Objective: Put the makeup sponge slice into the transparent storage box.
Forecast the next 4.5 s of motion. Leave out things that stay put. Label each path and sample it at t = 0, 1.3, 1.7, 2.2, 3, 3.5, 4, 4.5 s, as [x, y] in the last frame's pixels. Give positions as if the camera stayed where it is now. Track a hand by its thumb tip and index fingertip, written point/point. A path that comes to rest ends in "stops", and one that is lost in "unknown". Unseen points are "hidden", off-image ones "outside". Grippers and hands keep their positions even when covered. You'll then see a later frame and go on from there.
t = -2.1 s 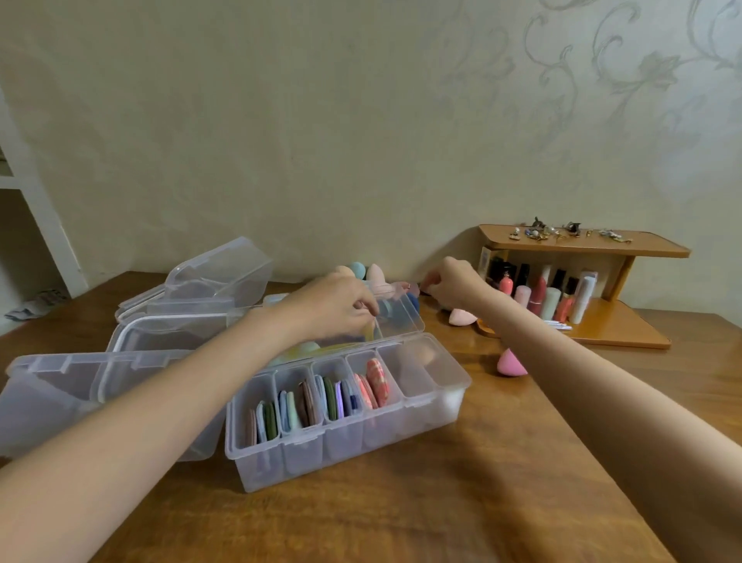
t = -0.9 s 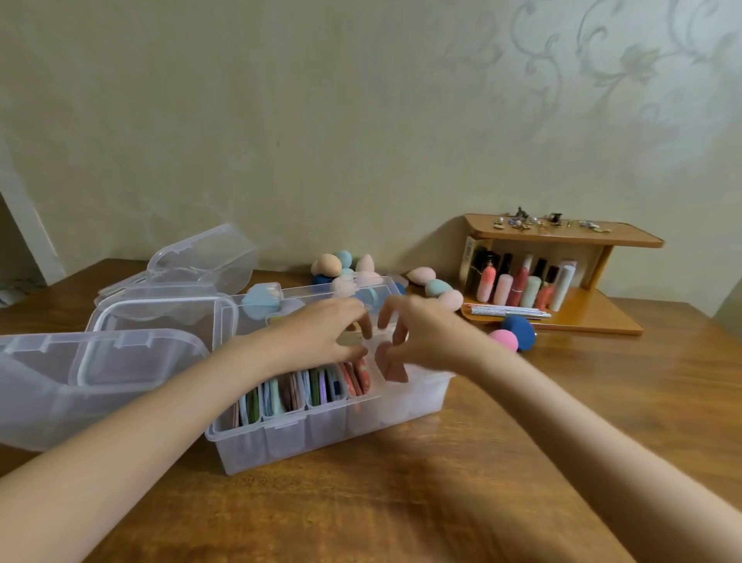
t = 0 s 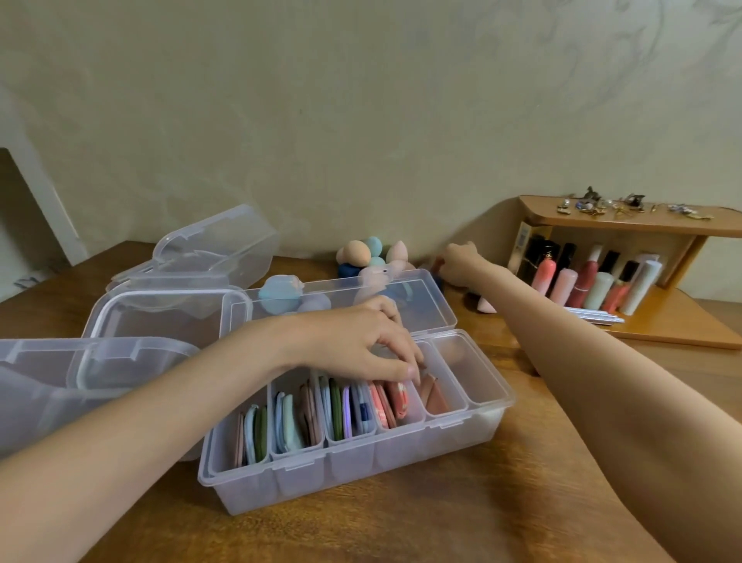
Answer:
brown flat sponge slice: [434, 395] [431, 393] hidden hidden [423, 403] [425, 404] [426, 408] hidden
brown flat sponge slice: hidden [450, 338] [446, 382] [434, 373] [430, 403] [432, 406] [433, 410] hidden
left hand: [418, 370]/[428, 380] [427, 371]/[443, 381] [432, 368]/[431, 380] [420, 382]/[427, 409] [413, 381]/[436, 381] [413, 378]/[430, 381] [442, 393]/[427, 390] [428, 381]/[429, 392]
right hand: [435, 265]/[436, 268] [453, 327]/[441, 316] [446, 375]/[429, 366] [435, 358]/[419, 340] [464, 256]/[442, 255] [422, 280]/[414, 263] [437, 280]/[439, 275] [463, 270]/[456, 262]

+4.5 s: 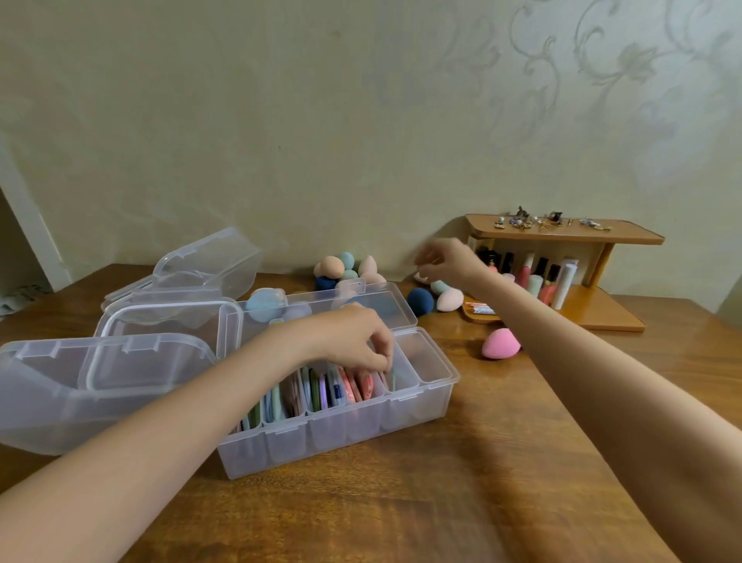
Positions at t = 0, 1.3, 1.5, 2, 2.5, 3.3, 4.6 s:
clear compartment box with yellow handle: [339, 404] [339, 404] [339, 404] [339, 404] [339, 404] [339, 404] [478, 364]
dark green sponge slice: hidden [393, 352] [393, 369] [399, 373] stops
left hand: [393, 361]/[395, 370] [385, 367]/[396, 364] [386, 365]/[396, 366] [378, 329]/[387, 334] [355, 321]/[345, 314] [385, 348]/[390, 345] [339, 335]/[353, 322]
right hand: [422, 275]/[416, 269] [379, 355]/[385, 331] [382, 362]/[388, 356] [393, 344]/[387, 340] [378, 286]/[380, 288] [402, 315]/[397, 292] [523, 324]/[531, 321]

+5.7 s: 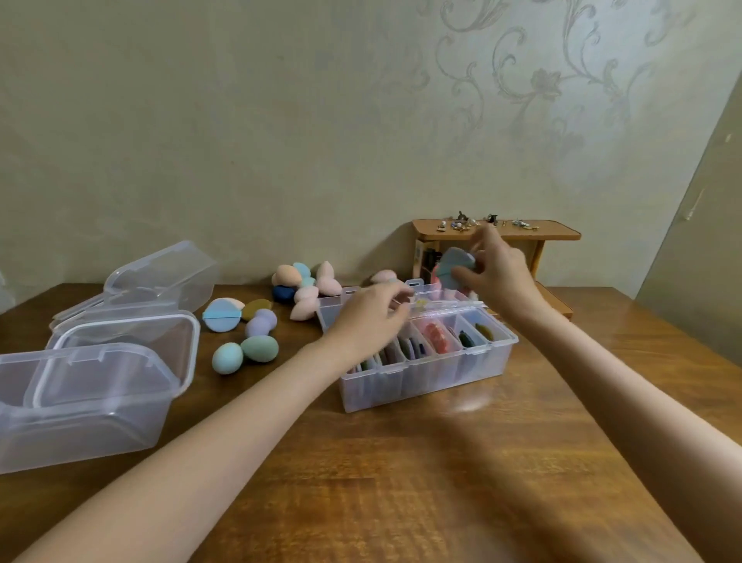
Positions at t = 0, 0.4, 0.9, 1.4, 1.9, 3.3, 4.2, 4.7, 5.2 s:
pale blue sponge slice: [453, 267] [496, 313] [490, 306] [490, 319] [492, 336] stops
round blue sponge slice with ribbon: [221, 315] [221, 315] [221, 315] [221, 315] [221, 315] [446, 274] [493, 309] hidden hidden
left hand: [408, 300]/[415, 287] [490, 348]/[487, 332] [496, 355]/[483, 322] [499, 349]/[485, 319] [460, 328]/[447, 301] [426, 321]/[440, 311] [490, 335]/[487, 329] [479, 331]/[476, 328] [292, 339]/[297, 328]
right hand: [454, 268]/[463, 245] [494, 304]/[495, 287] [495, 295]/[495, 271] [493, 299]/[497, 284] [460, 287]/[466, 301] [454, 273]/[449, 254] [486, 312]/[484, 293] [480, 319]/[482, 320] [286, 282]/[287, 288]

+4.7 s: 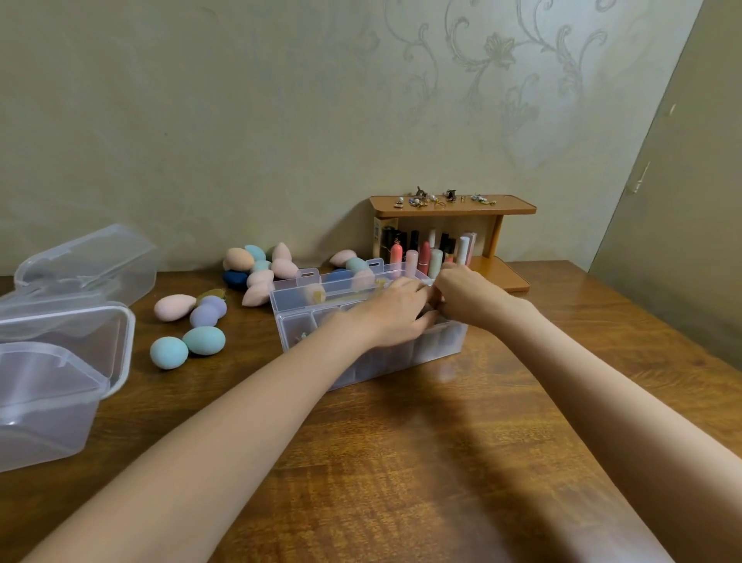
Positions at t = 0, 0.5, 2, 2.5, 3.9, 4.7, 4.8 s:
olive-brown sponge slice: [212, 296] [212, 296] [428, 294] [430, 287] hidden hidden hidden
left hand: [432, 308]/[430, 306] [237, 327]/[243, 315] [393, 319]/[407, 299] [426, 321]/[430, 321] [402, 304]/[401, 269] [379, 281]/[392, 284] [374, 290]/[387, 292]
right hand: [435, 296]/[437, 297] [230, 266]/[232, 272] [421, 285]/[428, 280] [416, 281]/[424, 271] [411, 308]/[413, 302] [411, 302]/[412, 295] [407, 303]/[403, 296]

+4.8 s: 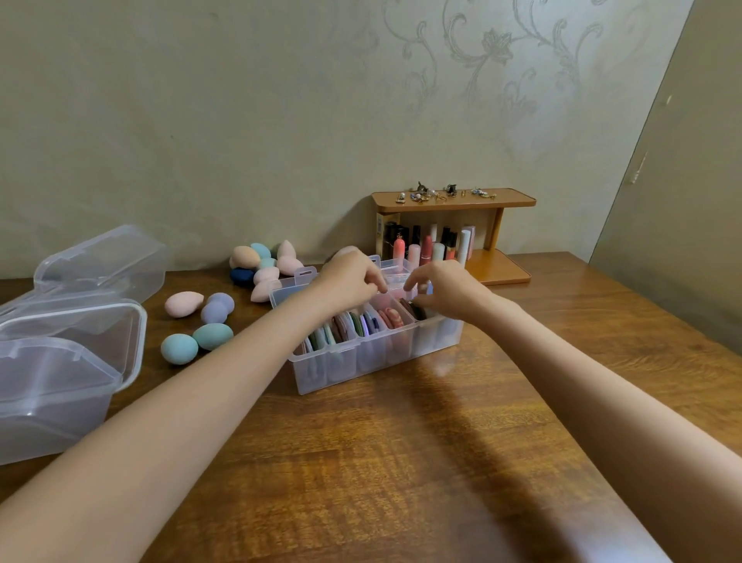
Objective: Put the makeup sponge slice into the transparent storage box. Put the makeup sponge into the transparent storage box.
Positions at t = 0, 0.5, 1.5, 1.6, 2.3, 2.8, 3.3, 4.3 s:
clear compartment box with yellow handle: [376, 337] [377, 334] [358, 345] [358, 344] [417, 328] [423, 323] [495, 319] [469, 298]
clear box with hinged clip lid: [60, 391] [60, 391] [60, 391] [60, 391] [60, 391] [60, 391] [60, 391] outside
left hand: [380, 283]/[391, 285] [325, 269]/[339, 275] [281, 236]/[297, 257] [303, 287]/[306, 304] [389, 346]/[379, 312] [384, 354]/[380, 312] [479, 324]/[471, 293] [64, 352]/[38, 320]
right hand: [412, 295]/[407, 288] [415, 280]/[418, 267] [384, 210]/[384, 248] [376, 269]/[389, 291] [471, 337]/[461, 311] [463, 328]/[455, 307] [529, 305]/[517, 296] [255, 335]/[254, 323]

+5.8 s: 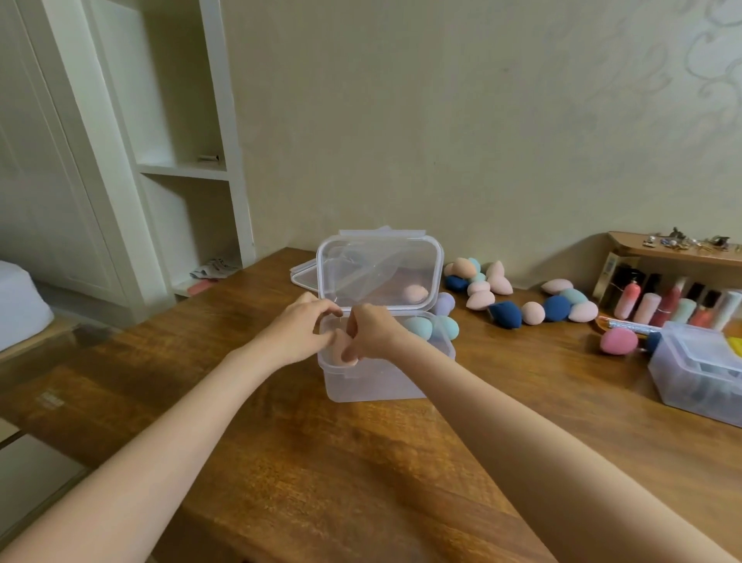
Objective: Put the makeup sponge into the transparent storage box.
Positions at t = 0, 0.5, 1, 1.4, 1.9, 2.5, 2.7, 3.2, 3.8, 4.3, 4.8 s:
clear box with hinged clip lid: [380, 358] [382, 357] [411, 346] stops
peach egg-shaped sponge: [342, 347] [346, 348] [329, 348] [334, 349] [361, 347] [359, 345] [361, 345] [368, 345] [375, 345] hidden hidden
mint egg-shaped sponge: [419, 329] [419, 329] [419, 329] [446, 268] [440, 322] stops
pale pink teardrop sponge: [414, 293] [414, 293] [414, 293] [414, 293] [414, 293] [449, 248] [452, 214] [393, 340] [408, 332] stops
pale pink teardrop sponge: [480, 301] [480, 301] [480, 301] [480, 301] [480, 301] [480, 301] [480, 301] [480, 301] hidden hidden [447, 320]
left hand: [340, 329]/[344, 311] [338, 333]/[339, 312] [321, 345]/[320, 316] [330, 345]/[330, 314] [353, 334]/[354, 301] [347, 336]/[352, 302] [350, 335]/[353, 307] [364, 332]/[368, 305] [369, 333]/[386, 304] [377, 336]/[401, 309] [384, 326]/[397, 302]
right hand: [345, 355]/[349, 341] [360, 326]/[370, 330] [417, 320]/[417, 312] [447, 275]/[463, 256] [473, 290]/[476, 287] [436, 242]/[440, 241] [440, 225]/[446, 209] [395, 335]/[392, 322] [451, 276]/[466, 289] [484, 304]/[472, 297] [442, 315]/[450, 304]

